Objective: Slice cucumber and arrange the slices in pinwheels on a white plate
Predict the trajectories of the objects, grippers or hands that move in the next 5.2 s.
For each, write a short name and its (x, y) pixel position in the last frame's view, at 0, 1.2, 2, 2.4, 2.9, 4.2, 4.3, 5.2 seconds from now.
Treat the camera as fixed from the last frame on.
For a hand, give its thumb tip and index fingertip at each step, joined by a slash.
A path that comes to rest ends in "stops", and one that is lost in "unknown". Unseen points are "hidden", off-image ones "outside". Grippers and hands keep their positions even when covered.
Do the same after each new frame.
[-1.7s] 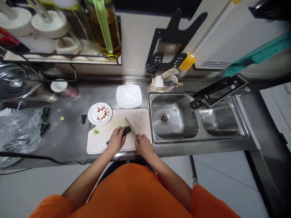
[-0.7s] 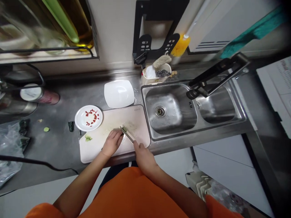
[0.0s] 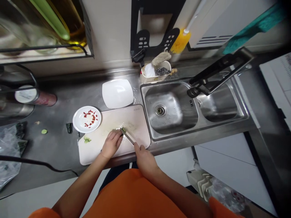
kitchen knife: (129, 137) (128, 135) (125, 131) (124, 128) (129, 136) (127, 133) (126, 132) (129, 133)
right hand: (141, 153)/(136, 143) (140, 148)/(134, 145) (135, 142)/(130, 139) (134, 140)/(129, 137) (141, 151)/(136, 146) (137, 146)/(132, 143) (137, 145)/(132, 142) (140, 149)/(134, 142)

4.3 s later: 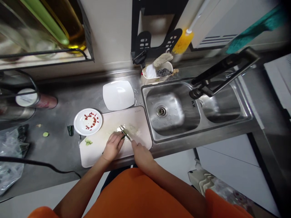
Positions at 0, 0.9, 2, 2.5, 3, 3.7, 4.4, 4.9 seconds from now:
kitchen knife: (128, 135) (130, 136) (131, 140) (128, 136) (125, 131) (132, 141) (131, 142) (129, 138)
right hand: (138, 148)/(133, 145) (142, 152)/(135, 145) (143, 153)/(137, 150) (139, 149)/(134, 146) (134, 143)/(130, 141) (143, 155)/(137, 151) (143, 156)/(137, 152) (140, 151)/(135, 148)

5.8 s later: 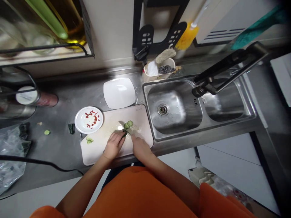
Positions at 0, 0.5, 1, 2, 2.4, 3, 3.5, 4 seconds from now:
kitchen knife: (128, 130) (133, 139) (132, 140) (129, 135) (125, 130) (132, 132) (131, 140) (131, 139)
right hand: (138, 142)/(132, 137) (144, 154)/(139, 150) (144, 156)/(139, 151) (139, 147)/(134, 143) (134, 141)/(130, 138) (143, 146)/(138, 139) (143, 156)/(138, 151) (143, 155)/(137, 151)

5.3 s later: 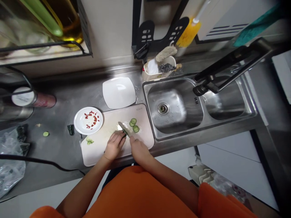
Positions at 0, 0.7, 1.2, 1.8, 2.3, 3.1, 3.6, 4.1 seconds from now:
kitchen knife: (126, 131) (132, 136) (132, 140) (131, 138) (128, 133) (131, 132) (132, 139) (131, 139)
round cucumber slice: hidden hidden hidden hidden (127, 132) (133, 131) stops
right hand: (136, 143)/(131, 141) (143, 152)/(138, 147) (144, 157)/(139, 151) (142, 153)/(137, 149) (137, 146)/(133, 143) (142, 147)/(137, 141) (143, 154)/(138, 150) (142, 153)/(137, 151)

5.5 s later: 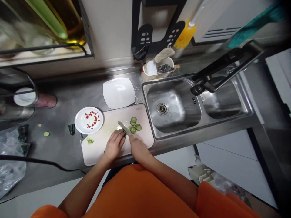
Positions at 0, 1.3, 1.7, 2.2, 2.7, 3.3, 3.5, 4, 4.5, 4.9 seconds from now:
kitchen knife: (126, 130) (135, 142) (137, 143) (139, 142) (133, 140) (129, 142) (129, 142) (129, 142) (128, 142) (133, 146)
dark green cucumber: (116, 142) (86, 157) stops
round cucumber slice: hidden (125, 137) (123, 134) (122, 133) (120, 132) stops
left hand: (124, 138)/(125, 133) (119, 145)/(118, 141) (124, 136)/(123, 134) (123, 135)/(121, 130) (119, 134)/(118, 130) stops
right hand: (135, 141)/(131, 139) (141, 144)/(135, 138) (142, 146)/(136, 139) (148, 150)/(144, 148) (142, 149)/(139, 147) (140, 152)/(135, 148) (140, 153)/(134, 148) (140, 152)/(134, 148) (138, 152)/(132, 146) (147, 160)/(140, 154)

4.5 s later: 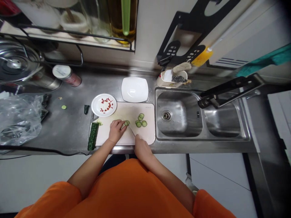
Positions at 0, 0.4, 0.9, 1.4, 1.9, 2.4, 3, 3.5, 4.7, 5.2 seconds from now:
kitchen knife: (133, 133) (137, 138) (138, 138) (138, 137) (138, 139) (139, 138) (138, 136) (136, 134) (133, 133) (136, 137)
round cucumber slice: (127, 123) (127, 123) (126, 123) (112, 120) stops
round cucumber slice: (139, 124) (139, 124) (139, 124) (139, 124) (139, 124) (139, 124) (126, 121) stops
left hand: (126, 125)/(126, 121) (126, 125)/(126, 120) (124, 122)/(124, 123) (109, 120)/(109, 118) (138, 125)/(138, 124) (138, 125)/(138, 125) (125, 121)/(125, 119) (126, 124)/(125, 120) stops
right hand: (140, 144)/(136, 138) (147, 153)/(141, 147) (150, 154)/(143, 149) (150, 153)/(144, 147) (149, 149)/(144, 147) (149, 149)/(144, 147) (148, 149)/(143, 145) (144, 145)/(140, 140) (140, 144)/(136, 140) (147, 151)/(142, 147)

